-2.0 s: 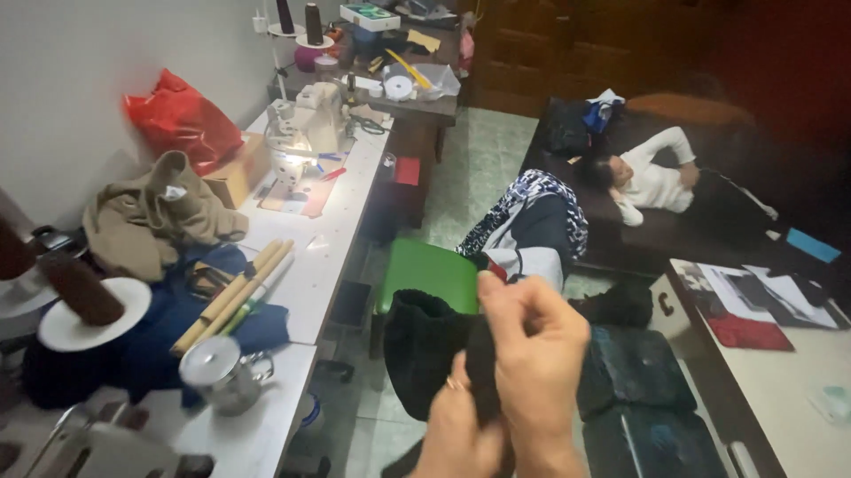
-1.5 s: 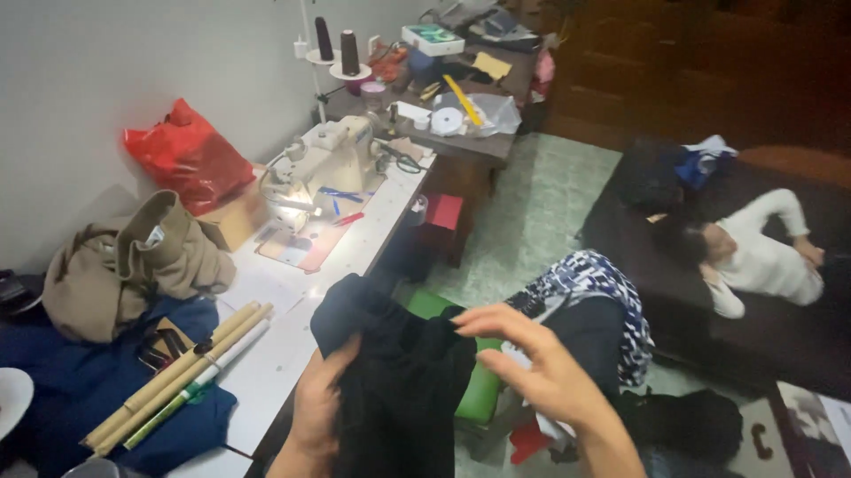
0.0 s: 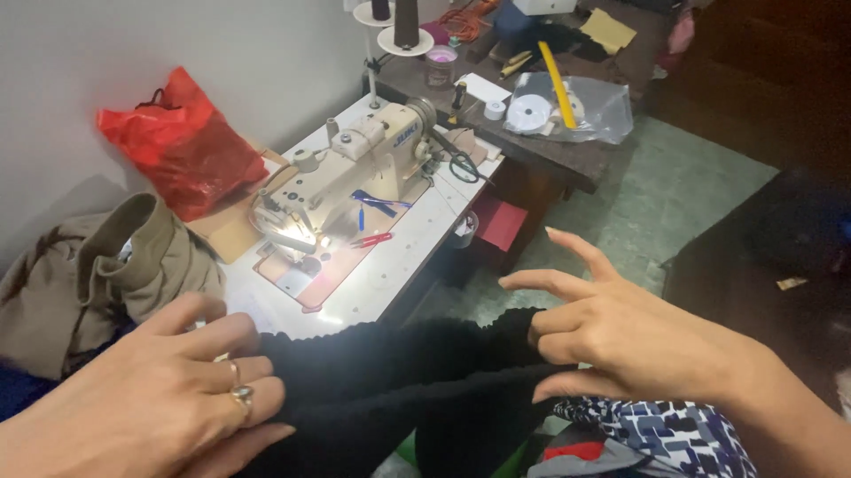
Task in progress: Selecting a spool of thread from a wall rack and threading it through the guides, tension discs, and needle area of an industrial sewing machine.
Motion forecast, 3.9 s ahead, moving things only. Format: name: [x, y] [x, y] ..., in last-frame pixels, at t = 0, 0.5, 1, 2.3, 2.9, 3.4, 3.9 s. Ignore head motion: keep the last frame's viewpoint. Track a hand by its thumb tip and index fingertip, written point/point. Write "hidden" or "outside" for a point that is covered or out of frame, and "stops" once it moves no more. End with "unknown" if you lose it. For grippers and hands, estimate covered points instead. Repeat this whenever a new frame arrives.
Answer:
black pants: [406, 392] [400, 340] [351, 376] [431, 376] [423, 344] [416, 335] [408, 383]
left hand: [290, 428]/[232, 419] [256, 346]/[205, 343] [387, 301]/[314, 310] outside/[375, 437] [342, 315]/[273, 317] [301, 288]/[264, 324] [404, 307]/[380, 312]
right hand: [533, 400]/[581, 373] [555, 288]/[560, 279] [413, 338]/[406, 297] [484, 304]/[532, 310] [536, 208]/[559, 241] [570, 214]/[615, 239] [457, 349]/[459, 280]

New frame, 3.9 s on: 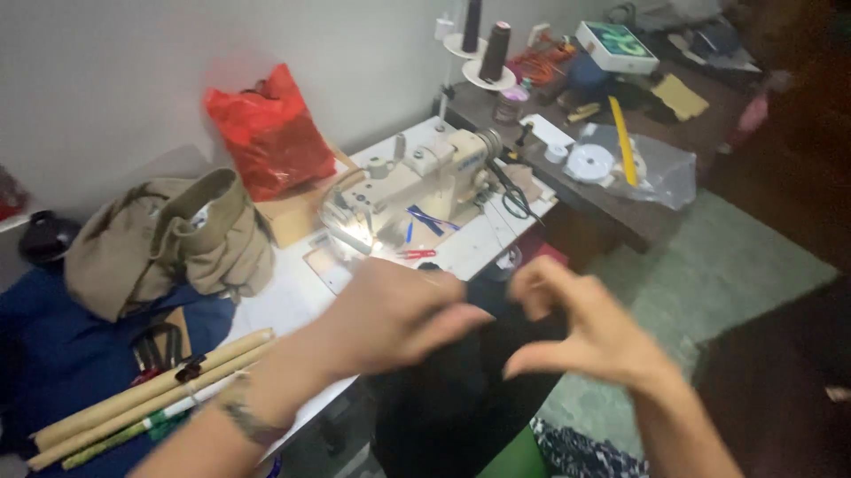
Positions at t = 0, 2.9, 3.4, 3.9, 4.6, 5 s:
right hand: [510, 369]/[522, 303] outside unknown

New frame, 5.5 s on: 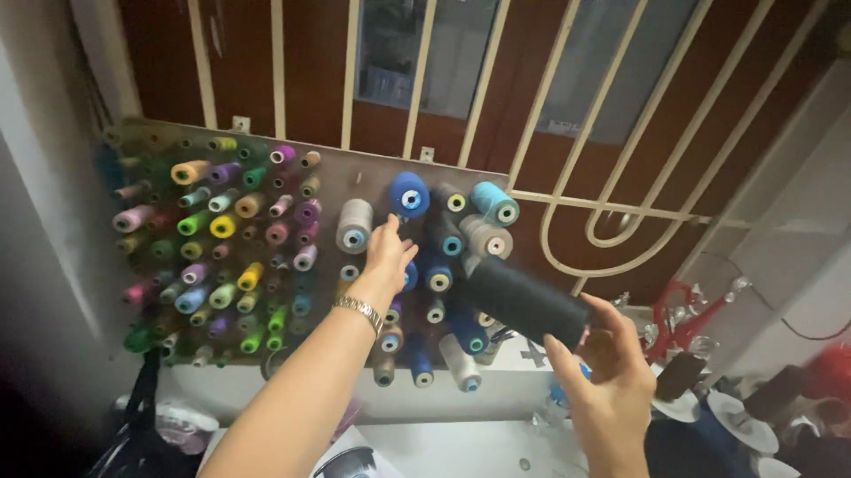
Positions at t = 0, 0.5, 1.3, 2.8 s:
black thread spool: [528, 303] [583, 316] [585, 322] [604, 335]
right hand: [550, 343]/[582, 300] [599, 361]/[637, 315] [601, 368]/[638, 321] [616, 375]/[651, 331]

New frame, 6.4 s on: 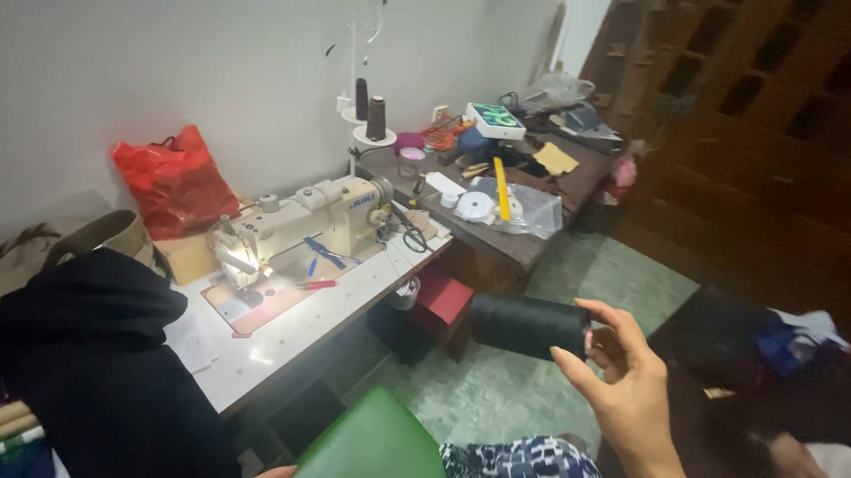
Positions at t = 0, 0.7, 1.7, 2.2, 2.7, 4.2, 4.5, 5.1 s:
black thread spool: [529, 328] [535, 240] [542, 164] [516, 155] [471, 147] [446, 113] [455, 113] [457, 120]
large dark-handled scissors: [410, 231] [410, 231] [410, 231] [410, 231] [410, 231] [437, 246] [434, 224] [442, 196]
right hand: [557, 351]/[575, 308] [554, 248]/[555, 221] [557, 168]/[552, 148] [530, 158]/[527, 136] [486, 131]/[482, 132] [458, 104]/[458, 104] [468, 102]/[468, 104] [469, 112]/[470, 109]

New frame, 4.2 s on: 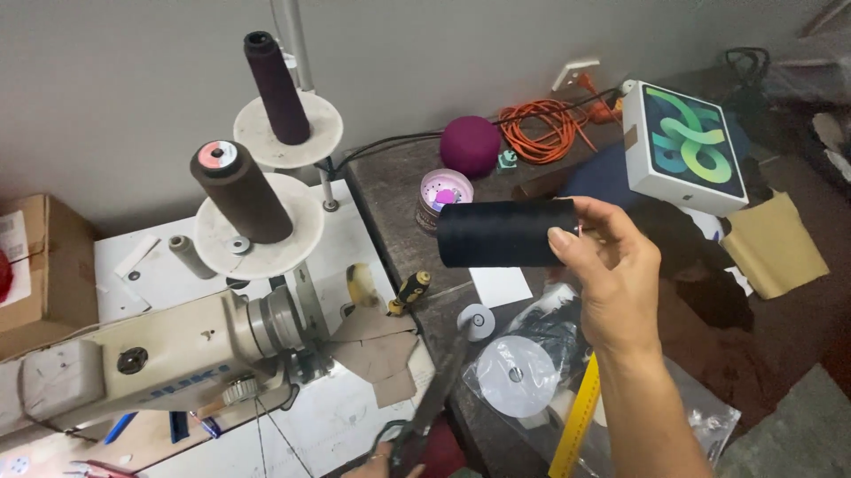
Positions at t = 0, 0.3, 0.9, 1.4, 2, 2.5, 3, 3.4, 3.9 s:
black thread spool: [508, 234] [539, 242] [545, 245] [526, 239] [512, 249] [460, 233] [443, 246] [446, 273] [427, 218]
large dark-handled scissors: [423, 414] [432, 373] [466, 334] [461, 351] stops
left hand: [432, 468]/[400, 445] [446, 415]/[414, 414] [483, 389]/[462, 340] [393, 349]/[391, 345] [376, 297]/[359, 273] [370, 277]/[367, 267] [419, 262]/[415, 270] [352, 244]/[354, 253] [404, 342]/[405, 346]
right hand: [555, 235]/[566, 206] [595, 241]/[601, 213] [592, 244]/[605, 216] [571, 236]/[580, 211] [550, 251]/[562, 223] [491, 233]/[506, 205] [469, 258]/[485, 222] [479, 278]/[484, 236] [441, 220]/[454, 186]

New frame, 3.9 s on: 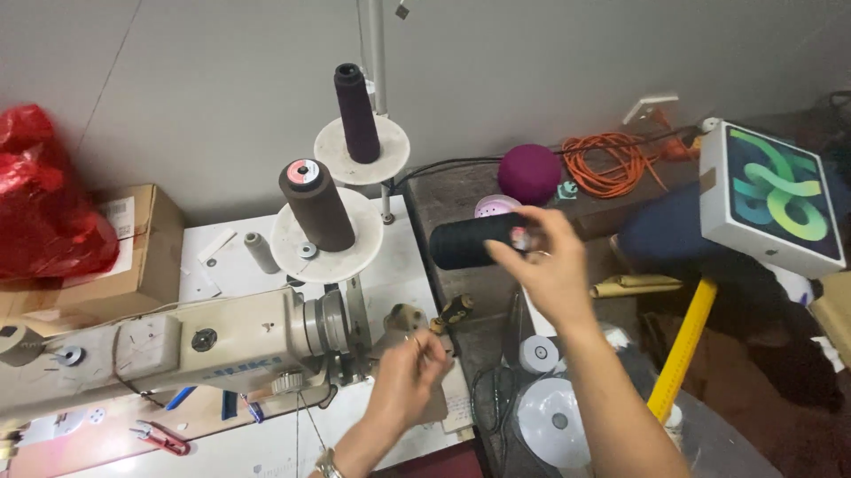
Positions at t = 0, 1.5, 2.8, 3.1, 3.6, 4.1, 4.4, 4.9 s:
black thread spool: [479, 242] [404, 269] stops
left hand: [441, 360]/[442, 365] [410, 191]/[411, 195] [398, 309]/[390, 310] [395, 300]/[387, 301] [409, 278]/[414, 280] [407, 298]/[404, 298] [419, 308]/[408, 309] [417, 272]/[417, 282]
right hand: [492, 245]/[509, 214] [428, 195]/[405, 182] [436, 247]/[431, 251] [442, 261]/[437, 266] [447, 261]/[442, 263] [437, 260]/[431, 261] [445, 261]/[439, 262] [457, 250]/[450, 249]

